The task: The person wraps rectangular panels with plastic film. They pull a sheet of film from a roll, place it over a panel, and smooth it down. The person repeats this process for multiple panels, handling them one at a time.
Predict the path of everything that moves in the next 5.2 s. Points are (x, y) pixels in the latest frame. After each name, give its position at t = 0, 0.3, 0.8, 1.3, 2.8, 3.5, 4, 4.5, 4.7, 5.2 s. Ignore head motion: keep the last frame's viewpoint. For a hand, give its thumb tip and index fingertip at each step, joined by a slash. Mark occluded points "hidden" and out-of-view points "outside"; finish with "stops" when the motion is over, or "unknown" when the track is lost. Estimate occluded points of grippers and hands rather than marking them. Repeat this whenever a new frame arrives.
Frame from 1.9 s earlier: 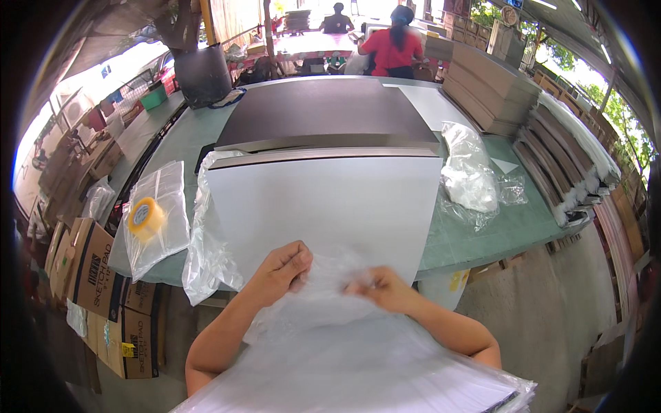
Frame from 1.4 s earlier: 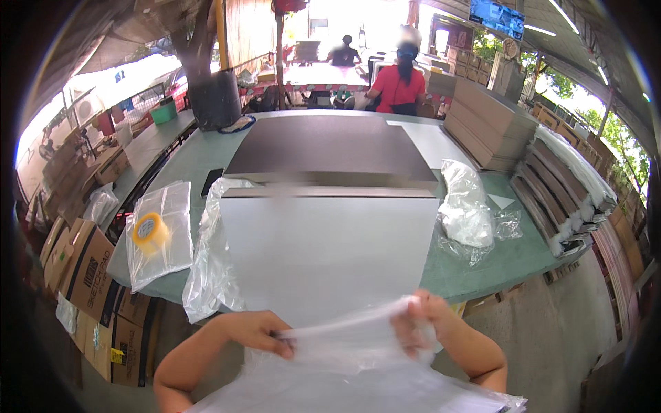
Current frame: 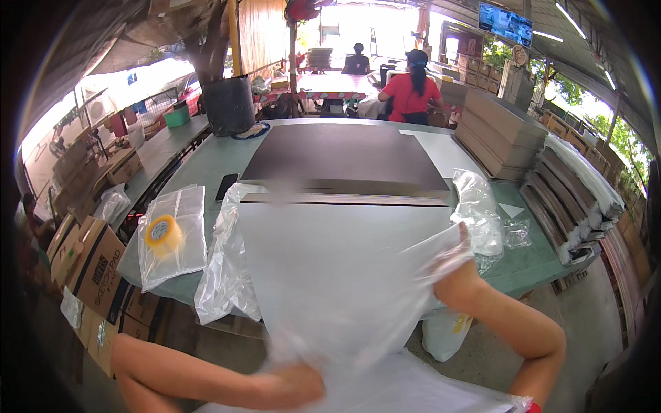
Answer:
clear plastic bag: (356, 305) (339, 284) (308, 264) (341, 236) (365, 338) (327, 248) (341, 241) (347, 350) (426, 392) (339, 396)
black and white panel: (341, 263) (341, 263) (341, 263) (344, 282) (345, 264) (330, 278) (333, 284) (347, 353) (386, 379) (341, 397)
left hand: (291, 381)/(291, 373) (251, 287)/(255, 268) (216, 240)/(196, 221) (218, 234)/(221, 226) (280, 391)/(274, 381) (214, 235)/(218, 211) (227, 238)/(233, 219) (238, 330)/(243, 332) (227, 410)/(239, 395) (260, 356)/(261, 348)
right hand: (442, 267)/(435, 242) (432, 315)/(427, 302) (455, 246)/(452, 231) (461, 242)/(456, 226) (444, 321)/(443, 317) (455, 233)/(443, 204) (482, 260)/(479, 244) (447, 333)/(436, 338) (444, 373)/(435, 369) (427, 331)/(424, 335)

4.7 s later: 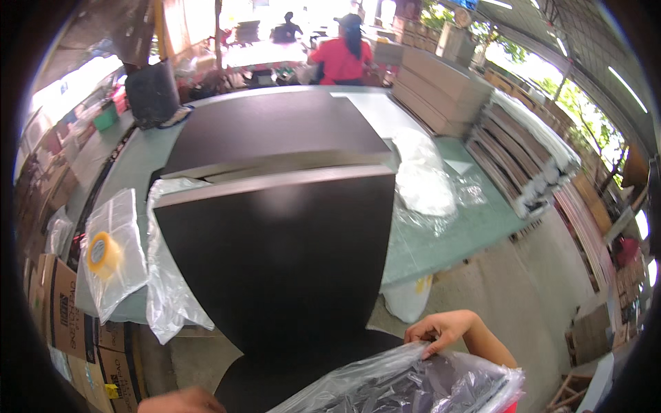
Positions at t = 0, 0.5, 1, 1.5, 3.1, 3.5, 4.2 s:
clear plastic bag: (408, 384) (307, 398) (299, 397) (313, 398) (330, 403) stops
black and white panel: (362, 377) (316, 397) (306, 402) (317, 400) (330, 404) stops
left hand: outside (225, 373)/(224, 362) (226, 359)/(223, 345) (248, 352)/(243, 343) (196, 283)/(190, 283) (166, 235)/(156, 221) (174, 256)/(174, 226)
right hand: (421, 354)/(411, 351) (393, 307)/(390, 311) (381, 330)/(380, 331) (369, 317)/(368, 321) (392, 329)/(390, 330) (395, 274)/(390, 275) (406, 262)/(403, 261)

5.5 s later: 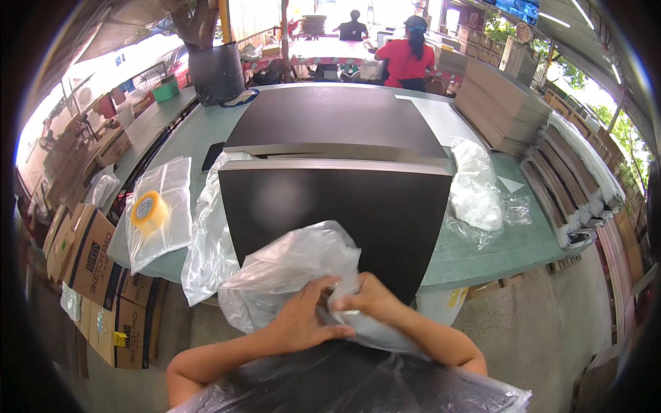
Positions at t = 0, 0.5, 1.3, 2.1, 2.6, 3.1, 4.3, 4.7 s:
clear plastic bag: (299, 277) (311, 269) (286, 318) (302, 310) (335, 316) (301, 321) (289, 334) (272, 231)
black and white panel: (346, 217) (346, 217) (346, 217) (346, 217) (346, 217) (346, 217) (346, 217) (289, 274)
left hand: (347, 321)/(339, 294) (325, 302)/(344, 279) (347, 317)/(329, 317) (145, 306)/(141, 300) (315, 338)/(320, 331) (248, 300)/(249, 291) (235, 317)/(231, 312) (202, 208)/(216, 173)
right hand: (334, 303)/(331, 299) (369, 277)/(359, 282) (346, 297)/(340, 307) (445, 237)/(441, 247) (468, 230)/(461, 229) (401, 359)/(387, 367) (477, 205)/(481, 184) (455, 202)/(447, 170)

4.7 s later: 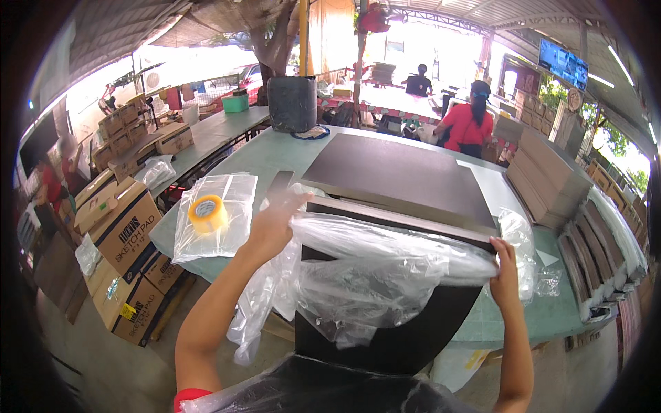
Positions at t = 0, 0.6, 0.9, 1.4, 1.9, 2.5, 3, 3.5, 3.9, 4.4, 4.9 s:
clear plastic bag: (377, 263) (411, 276) (447, 282) (400, 362) (385, 392) stops
black and white panel: (382, 299) (398, 320) (443, 325) (383, 365) (385, 392) stops
clear plastic bag: hidden hidden hidden hidden (263, 346) (285, 339) (334, 340) (382, 342) (363, 322) (356, 341) (355, 317)
left hand: (280, 228)/(304, 201) (265, 243)/(277, 233) (255, 250)/(259, 236) (276, 337)/(279, 330) (265, 330)/(264, 321) (361, 352)/(361, 349) (346, 292)/(343, 290) (352, 346)/(349, 338) (328, 295)/(315, 311) (339, 343)/(329, 334) (270, 273)/(266, 269)
right hand: (499, 269)/(498, 240) (518, 282)/(512, 262) (509, 289)/(508, 269) (432, 389)/(421, 383) (452, 363)/(451, 364) (383, 371)/(386, 373) (375, 356)/(371, 348) (435, 296)/(418, 306) (417, 346)/(422, 339) (400, 315)/(394, 316) (448, 321)/(441, 331)

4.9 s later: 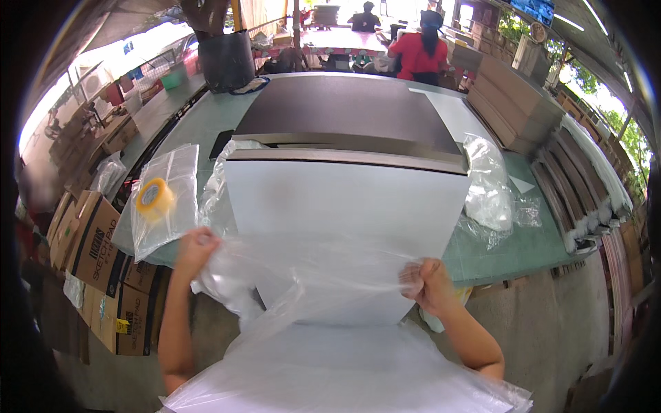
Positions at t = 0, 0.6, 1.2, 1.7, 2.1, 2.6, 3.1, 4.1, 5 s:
clear plastic bag: (310, 277) (367, 271) (370, 316) (371, 302) (364, 282) (348, 235) (337, 198) (344, 375) (344, 375)
black and white panel: (343, 232) (343, 232) (343, 232) (343, 232) (343, 232) (343, 232) (333, 245) (341, 373) (341, 373)
clear plastic bag: hidden hidden hidden hidden hidden hidden hidden (210, 322) (312, 301)
left hand: (217, 244)/(213, 241) (328, 299)/(325, 306) (271, 374)/(270, 373) (282, 355)/(278, 348) (285, 318)/(274, 305) (239, 273)/(240, 268) (214, 194)/(231, 162) (210, 314)/(221, 314) (305, 290)/(307, 265)
right hand: (416, 269)/(410, 280) (386, 277)/(369, 281) (422, 299)/(419, 285) (452, 270)/(445, 253) (448, 246)/(438, 248) (490, 193)/(493, 178) (499, 212)/(491, 197) (477, 303)/(455, 316) (336, 315)/(331, 297)

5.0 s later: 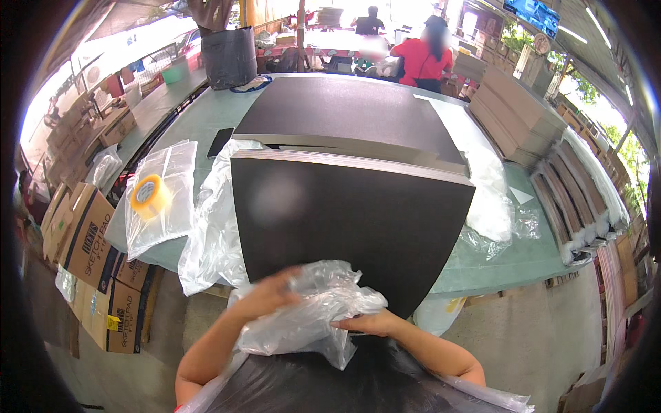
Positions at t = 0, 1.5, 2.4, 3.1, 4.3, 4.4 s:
clear plastic bag: (310, 310) (358, 316) (331, 315) (270, 291) (338, 307) (332, 296)
left hand: (304, 299)/(306, 272) (186, 326)/(184, 324) (338, 313)/(334, 309) (306, 335)/(313, 312) (270, 346)/(258, 335) (263, 326)/(247, 314)
right hand: (335, 324)/(329, 305) (458, 271)/(454, 266) (397, 265)/(388, 279) (386, 283)/(380, 288) (447, 295)/(441, 285) (439, 304)/(431, 295)

